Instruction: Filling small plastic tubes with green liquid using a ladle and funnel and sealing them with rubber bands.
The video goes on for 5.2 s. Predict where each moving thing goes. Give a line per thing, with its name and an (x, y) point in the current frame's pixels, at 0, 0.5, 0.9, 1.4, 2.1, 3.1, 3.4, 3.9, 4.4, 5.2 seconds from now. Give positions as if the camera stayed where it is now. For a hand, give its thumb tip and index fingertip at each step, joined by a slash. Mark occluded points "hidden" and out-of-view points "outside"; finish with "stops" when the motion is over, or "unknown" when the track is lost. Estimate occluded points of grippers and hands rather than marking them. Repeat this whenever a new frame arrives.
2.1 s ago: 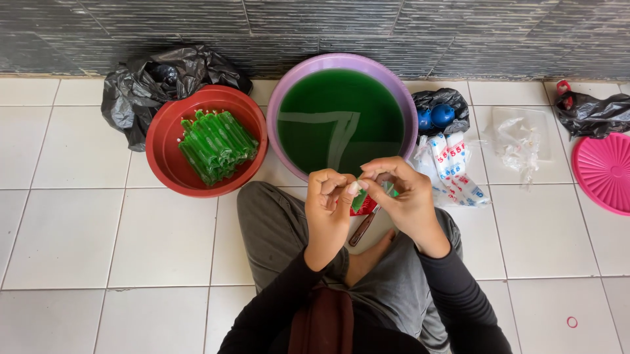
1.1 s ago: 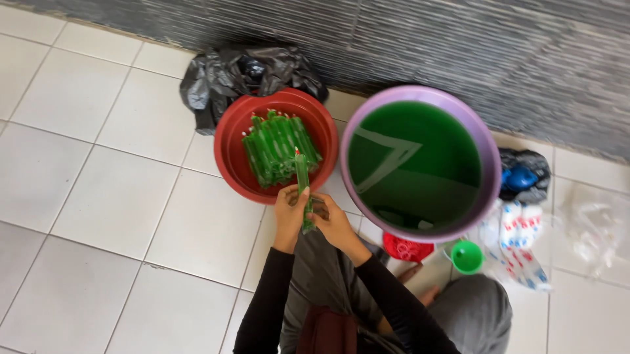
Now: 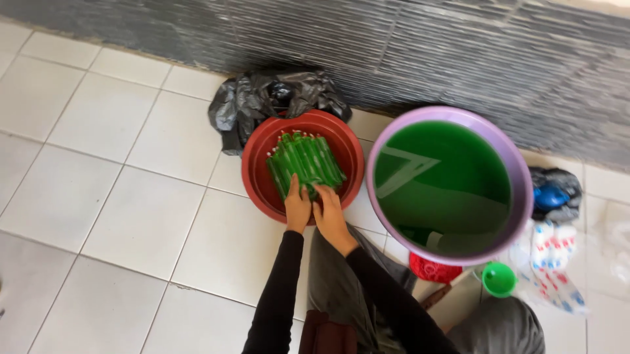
small clear plastic tube sleeve: hidden hidden hidden (517, 322) (512, 327) (584, 317) (555, 311) (511, 298) (498, 325) (465, 288)
left hand: (303, 187)/(295, 174) (431, 284)/(446, 283) (504, 307)/(509, 302) (527, 306)/(527, 312) (540, 290)/(534, 293) (582, 310)/(613, 313) (566, 301)/(551, 297) (511, 300)/(510, 304) (500, 317)/(497, 328) (474, 287)/(472, 283)
right hand: (316, 201)/(313, 183) (463, 306)/(463, 294) (541, 321)/(553, 311) (529, 337)/(526, 336) outside (628, 322)/(608, 291) (586, 307)/(574, 296) (534, 281)/(530, 277) (524, 272)/(527, 273) (481, 285)/(491, 276)

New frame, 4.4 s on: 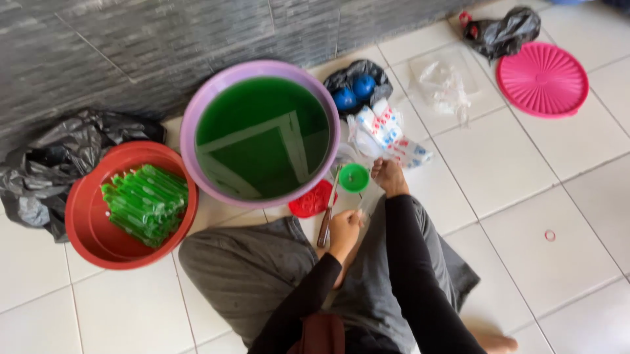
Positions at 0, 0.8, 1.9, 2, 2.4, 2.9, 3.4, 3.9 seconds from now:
small clear plastic tube sleeve: (361, 219) (318, 210) (295, 227) (296, 228) (298, 226) (285, 232) (272, 238) (247, 249)
green plastic funnel: (353, 177) (351, 175) (324, 200) (324, 200) (322, 196) (303, 208) (250, 216) (223, 226)
metal ladle with brown handle: (331, 202) (331, 202) (331, 202) (331, 202) (331, 202) (331, 202) (332, 196) (368, 189)
left hand: (358, 212)/(362, 222) (321, 204)/(322, 202) (295, 214)/(299, 209) (294, 214)/(298, 209) (297, 217)/(302, 211) (305, 227)/(291, 201) (265, 228)/(235, 214) (240, 239)/(210, 225)
right hand: (381, 160)/(380, 159) (345, 195)/(347, 183) (335, 219)/(334, 221) (336, 219)/(334, 220) (334, 215)/(333, 216) (318, 223)/(316, 224) (318, 213)/(336, 210) (355, 223)/(369, 216)

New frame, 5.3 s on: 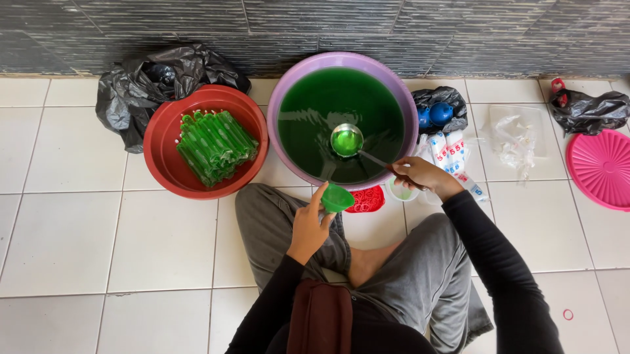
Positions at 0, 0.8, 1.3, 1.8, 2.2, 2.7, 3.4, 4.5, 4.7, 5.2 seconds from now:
green plastic funnel: (336, 199) (355, 152) (352, 144) (346, 140) (344, 137) (338, 134) (334, 136) (346, 130) (345, 130) (350, 135)
metal ladle with brown handle: (375, 160) (393, 160) (385, 153) (371, 170) (401, 158) (373, 163) (395, 158) (379, 155) (411, 146) (395, 184)
left hand: (332, 214)/(328, 183) (352, 171)/(336, 136) (350, 156)/(328, 125) (341, 155)/(322, 123) (342, 154)/(323, 116) (339, 152)/(318, 113) (332, 153)/(316, 119) (345, 149)/(327, 111) (344, 149)/(324, 111) (348, 155)/(332, 117)
right hand: (395, 167)/(394, 169) (428, 171)/(421, 170) (410, 204)/(413, 182) (371, 229)/(383, 209) (390, 204)/(403, 186) (375, 192)/(381, 183) (416, 182)/(410, 175) (386, 214)/(393, 190) (400, 201)/(416, 180) (391, 227)/(399, 211)

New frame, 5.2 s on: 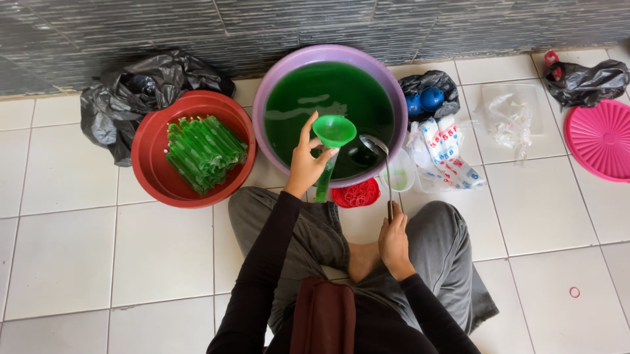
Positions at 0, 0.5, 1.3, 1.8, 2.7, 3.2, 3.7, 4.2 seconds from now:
small clear plastic tube sleeve: (325, 178) (361, 182) hidden hidden (359, 184) (346, 191) stops
green plastic funnel: (334, 131) (374, 149) (407, 170) (409, 176) (408, 183) stops
metal ladle with brown handle: (388, 175) (411, 191) (376, 210) stops
left hand: (335, 151)/(314, 114) (372, 169)/(362, 125) (397, 179)/(399, 143) (392, 180)/(392, 180) (373, 169)/(366, 167) (348, 179)/(346, 161) (356, 184)/(346, 182) (349, 191)/(346, 196)
right hand: (387, 219)/(394, 203) (399, 224)/(414, 213) (425, 175)/(420, 170) (425, 182)/(425, 181) (370, 180)/(368, 166) (348, 168)/(348, 168) (346, 172)/(348, 172) (380, 194)/(382, 194)

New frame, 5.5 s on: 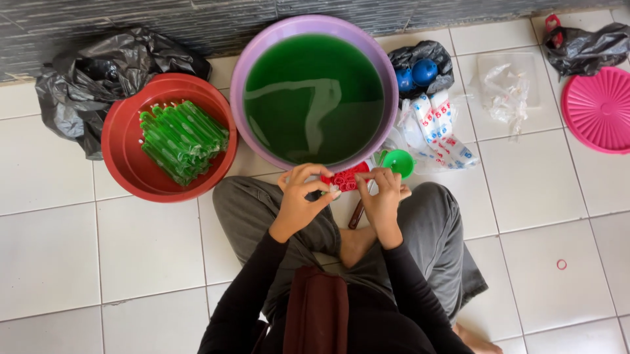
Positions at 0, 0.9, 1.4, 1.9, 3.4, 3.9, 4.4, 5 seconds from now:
small clear plastic tube sleeve: (334, 193) (344, 192) (426, 193) (429, 167) (366, 155) (308, 155) (308, 159) (326, 169)
red rubber band: (352, 183) (381, 167) (395, 175) (419, 189) hidden (314, 154) (321, 161) hidden
left hand: (339, 194)/(330, 196) (352, 174)/(346, 172) (461, 165)/(446, 161) (454, 164)/(437, 159) (377, 148)/(371, 148) (312, 132)/(310, 134) (303, 147)/(301, 160) (347, 165)/(335, 162)
right hand: (356, 178)/(362, 179) (433, 154)/(436, 166) (373, 201)/(364, 209) (410, 272)/(386, 252) (324, 178)/(350, 140) (322, 162)/(319, 175) (342, 168)/(329, 153) (332, 166)/(332, 165)

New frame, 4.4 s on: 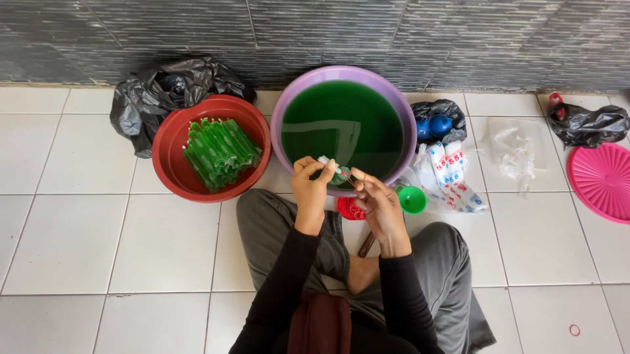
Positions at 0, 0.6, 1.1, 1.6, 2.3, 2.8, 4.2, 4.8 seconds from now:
small clear plastic tube sleeve: (337, 173) (354, 178) (362, 192) (364, 191) (374, 185) (380, 197) (341, 184) (240, 162)
red rubber band: (348, 176) hidden hidden hidden (391, 186) (387, 182) (353, 161) (226, 136)
left hand: (334, 162)/(330, 173) (375, 174)/(366, 169) (370, 175)/(374, 161) (366, 179)/(368, 178) (385, 189)/(386, 187) (380, 191)/(381, 192) (350, 197)/(342, 178) (237, 164)/(234, 162)
right hand: (366, 185)/(356, 171) (359, 179)/(359, 178) (373, 181)/(369, 181) (369, 180)/(360, 177) (398, 185)/(404, 153) (386, 177)/(398, 150) (354, 153)/(357, 155) (246, 179)/(249, 164)

